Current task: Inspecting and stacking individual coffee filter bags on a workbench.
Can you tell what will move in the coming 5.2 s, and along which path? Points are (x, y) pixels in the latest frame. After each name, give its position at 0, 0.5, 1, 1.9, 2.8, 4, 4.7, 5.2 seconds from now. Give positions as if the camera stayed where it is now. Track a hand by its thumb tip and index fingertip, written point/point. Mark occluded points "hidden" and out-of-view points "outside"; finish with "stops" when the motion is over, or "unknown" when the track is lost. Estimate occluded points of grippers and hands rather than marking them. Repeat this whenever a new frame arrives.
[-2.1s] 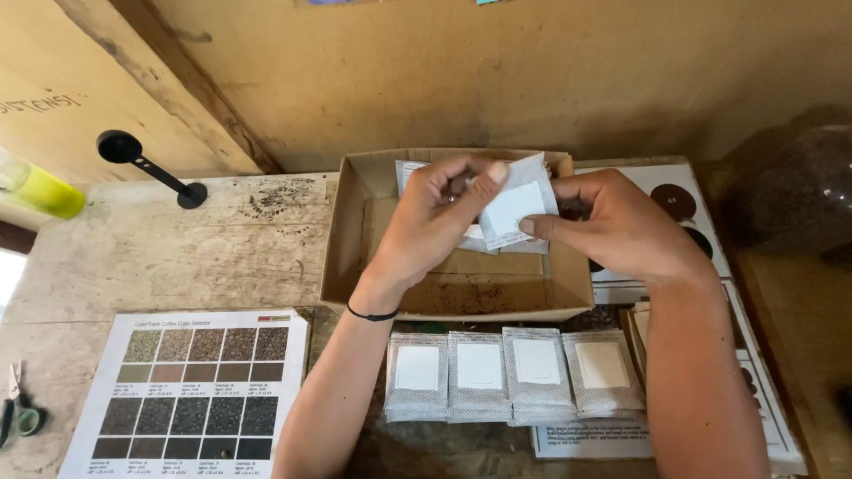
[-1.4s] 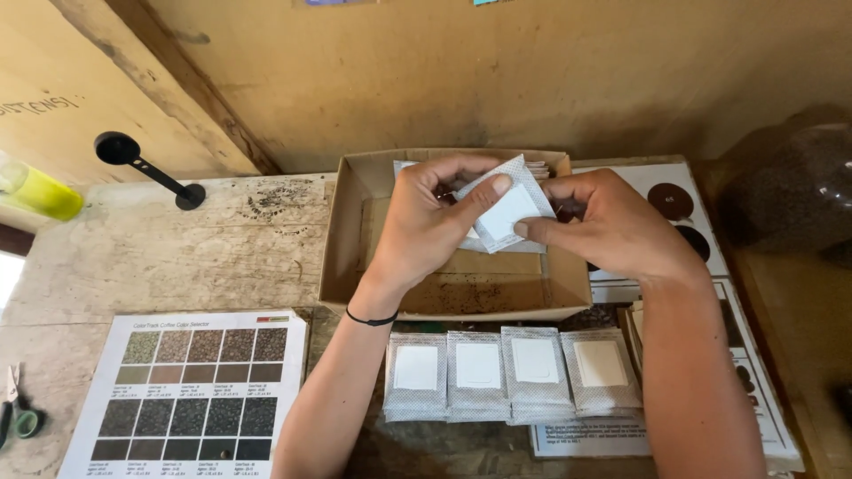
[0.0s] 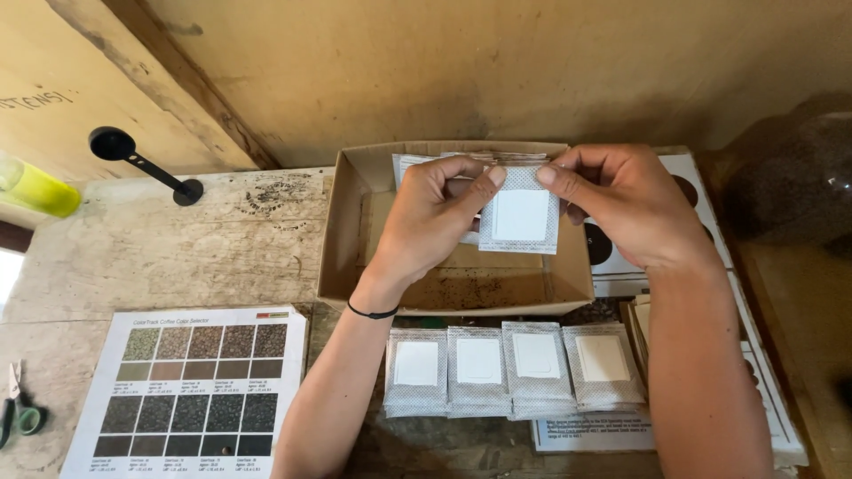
white drip coffee filter bag: (519, 212) (522, 211) (522, 204) (519, 206) (519, 195) (527, 202) (529, 179) (529, 190)
left hand: (502, 172)/(498, 199) (501, 168)/(502, 199) (503, 175)/(462, 212) (504, 170)/(498, 197) (513, 190)/(501, 162) (502, 189)/(498, 217) (530, 222)/(530, 194) (517, 232)/(502, 228)
right hand: (538, 173)/(542, 193) (534, 170)/(537, 191) (530, 172)/(548, 200) (523, 189)/(518, 190) (520, 203)/(524, 145) (539, 198)/(536, 178) (535, 217)/(533, 162) (540, 225)/(538, 168)

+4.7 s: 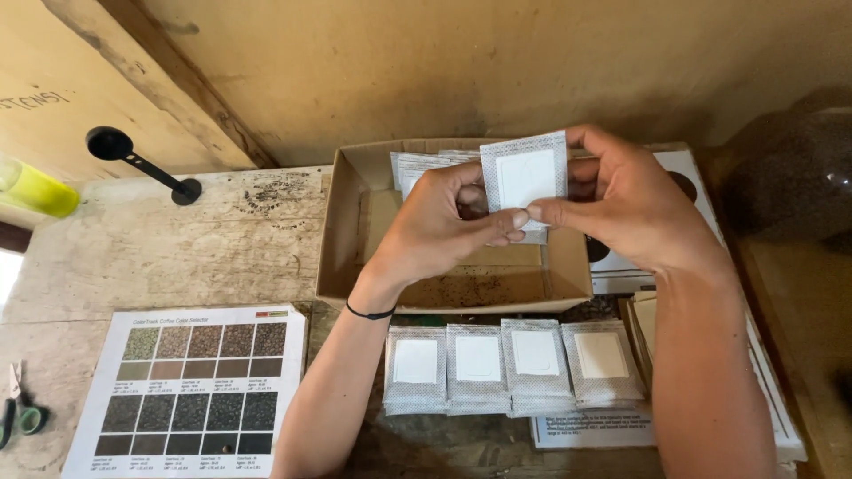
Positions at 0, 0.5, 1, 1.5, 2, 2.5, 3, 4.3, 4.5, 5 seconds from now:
white drip coffee filter bag: (526, 177) (527, 188) (523, 193) (528, 188) (521, 203) (359, 374) (345, 371) (360, 384) stops
left hand: (527, 220)/(527, 192) (514, 231)/(499, 227) (514, 221)/(479, 236) (511, 223)/(503, 221) (488, 248)/(494, 229) (337, 389)/(325, 405) (322, 383)/(319, 369) (350, 380)/(347, 388) (381, 343)/(355, 364) (453, 257)/(451, 245)
right hand: (532, 216)/(530, 160) (537, 223)/(535, 166) (540, 225)/(535, 183) (557, 217)/(557, 179) (547, 230)/(581, 204) (380, 418)/(375, 407) (410, 424)/(406, 420) (441, 402)/(448, 396) (512, 288)/(518, 299) (499, 216)/(507, 192)

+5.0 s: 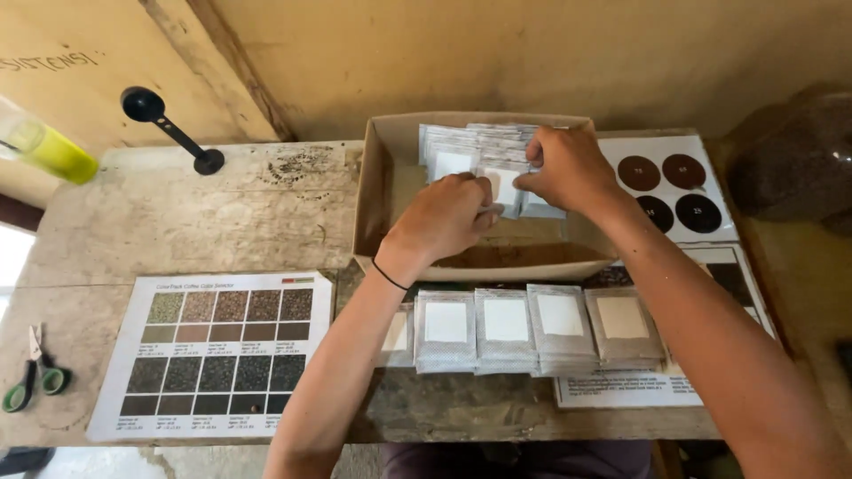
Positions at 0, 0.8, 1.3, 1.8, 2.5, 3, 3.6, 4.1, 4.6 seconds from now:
white drip coffee filter bag: (501, 188) (504, 191) (512, 172) (515, 203) (513, 208) (513, 211) (512, 209) (515, 207) (526, 215)
left hand: (485, 220)/(482, 210) (509, 204)/(508, 169) (510, 166)/(505, 162) (526, 172)/(519, 192) (523, 165)/(510, 194) (520, 167)/(500, 192) (514, 185)/(505, 197) (514, 192)/(500, 199) (528, 200)/(517, 205)
right hand: (528, 184)/(535, 162) (533, 184)/(530, 184) (541, 181)/(543, 177) (536, 180)/(528, 176) (534, 192)/(526, 169) (537, 190)/(528, 171) (540, 184)/(539, 163) (543, 181)/(539, 165) (535, 174)/(535, 181)

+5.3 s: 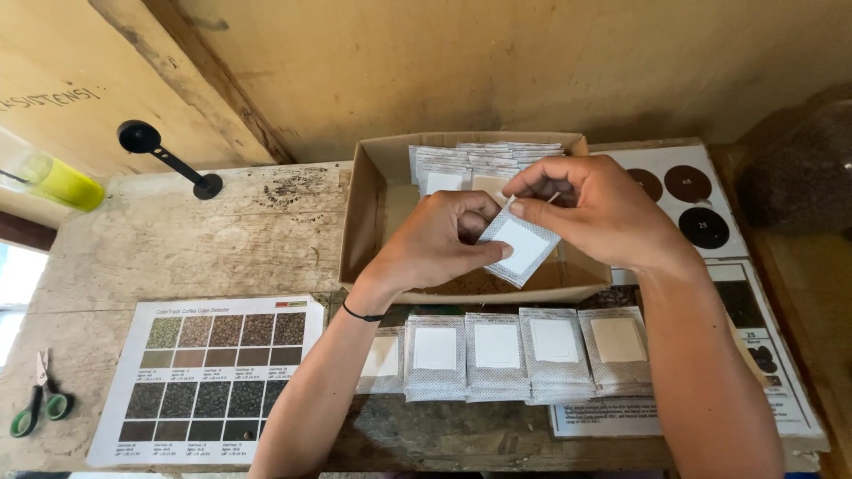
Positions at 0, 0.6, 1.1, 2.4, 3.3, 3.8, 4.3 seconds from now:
white drip coffee filter bag: (516, 245) (510, 228) (509, 214) (513, 210) (366, 358) (379, 359) (388, 359)
left hand: (502, 251)/(506, 240) (494, 238)/(499, 221) (508, 238)/(507, 221) (497, 247)/(496, 226) (348, 369)/(344, 346) (353, 365)/(338, 349) (354, 370)/(349, 357)
right hand: (513, 210)/(511, 203) (514, 217)/(522, 215) (506, 217)/(525, 212) (522, 223)/(534, 182) (350, 393)/(348, 403) (391, 388)/(392, 393) (386, 387)/(385, 387)

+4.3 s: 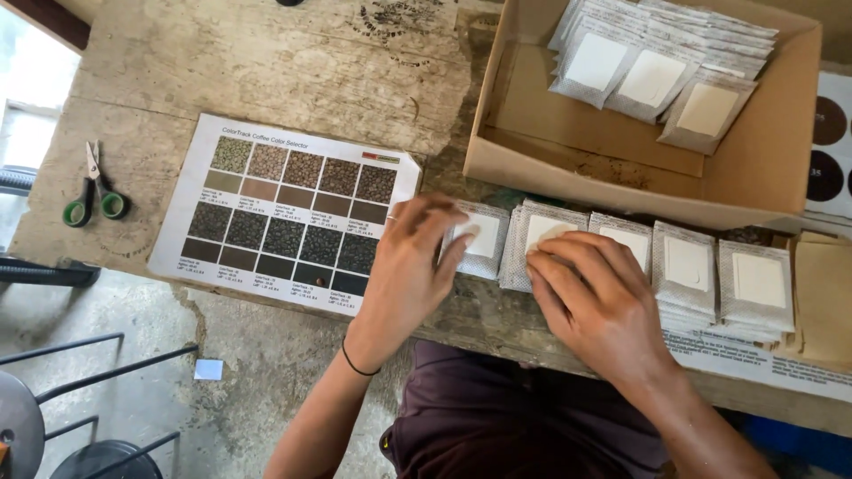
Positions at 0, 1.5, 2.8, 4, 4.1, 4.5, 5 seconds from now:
white drip coffee filter bag: (707, 112) (712, 107) (791, 35) (783, 92) (778, 96) (774, 88) (770, 94)
left hand: (470, 237)/(467, 222) (719, 117)/(716, 98) (782, 40)/(779, 25) (837, 23)/(845, 12) (825, 25)/(828, 18) (809, 23)/(792, 38) (813, 20)/(767, 58)
right hand: (523, 261)/(524, 261) (738, 93)/(738, 83) (835, 64)/(824, 56) (830, 54)/(830, 39) (833, 51)/(828, 43) (851, 34)/(822, 60) (851, 30)/(823, 61)

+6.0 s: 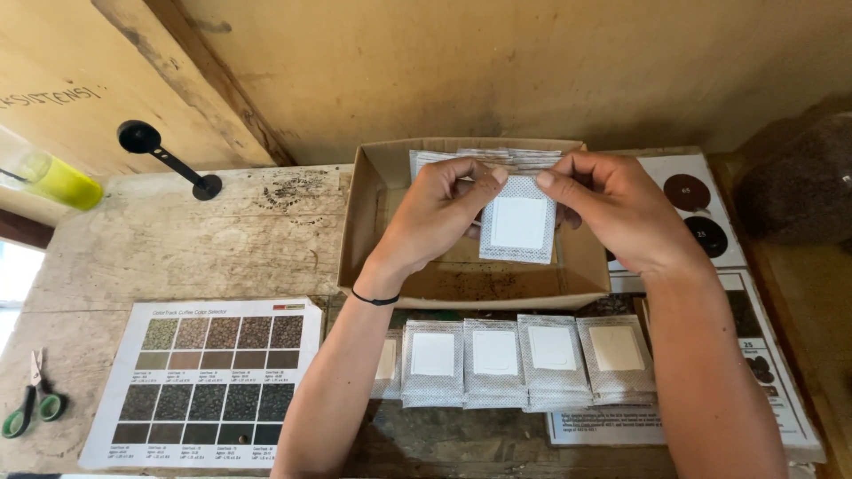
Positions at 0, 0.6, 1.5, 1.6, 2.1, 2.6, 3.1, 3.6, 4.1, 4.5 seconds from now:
white drip coffee filter bag: (518, 220) (520, 223) (517, 217) (517, 217) (524, 211) (527, 206) (517, 196) (507, 195) (524, 200) (506, 210)
left hand: (497, 178)/(503, 196) (507, 189)/(503, 207) (505, 181)/(503, 201) (510, 180)/(500, 203) (508, 180)/(487, 212) (522, 214)/(501, 216) (508, 198)/(487, 156) (489, 181)/(480, 160) (518, 225)/(514, 225) (500, 233)/(500, 227)
right hand: (538, 177)/(539, 201) (524, 190)/(525, 200) (544, 182)/(545, 198) (539, 184)/(539, 199) (531, 196)/(529, 191) (533, 206)/(533, 170) (534, 204)/(541, 158) (524, 209)/(522, 190) (537, 205)/(529, 193) (532, 203)/(524, 199)

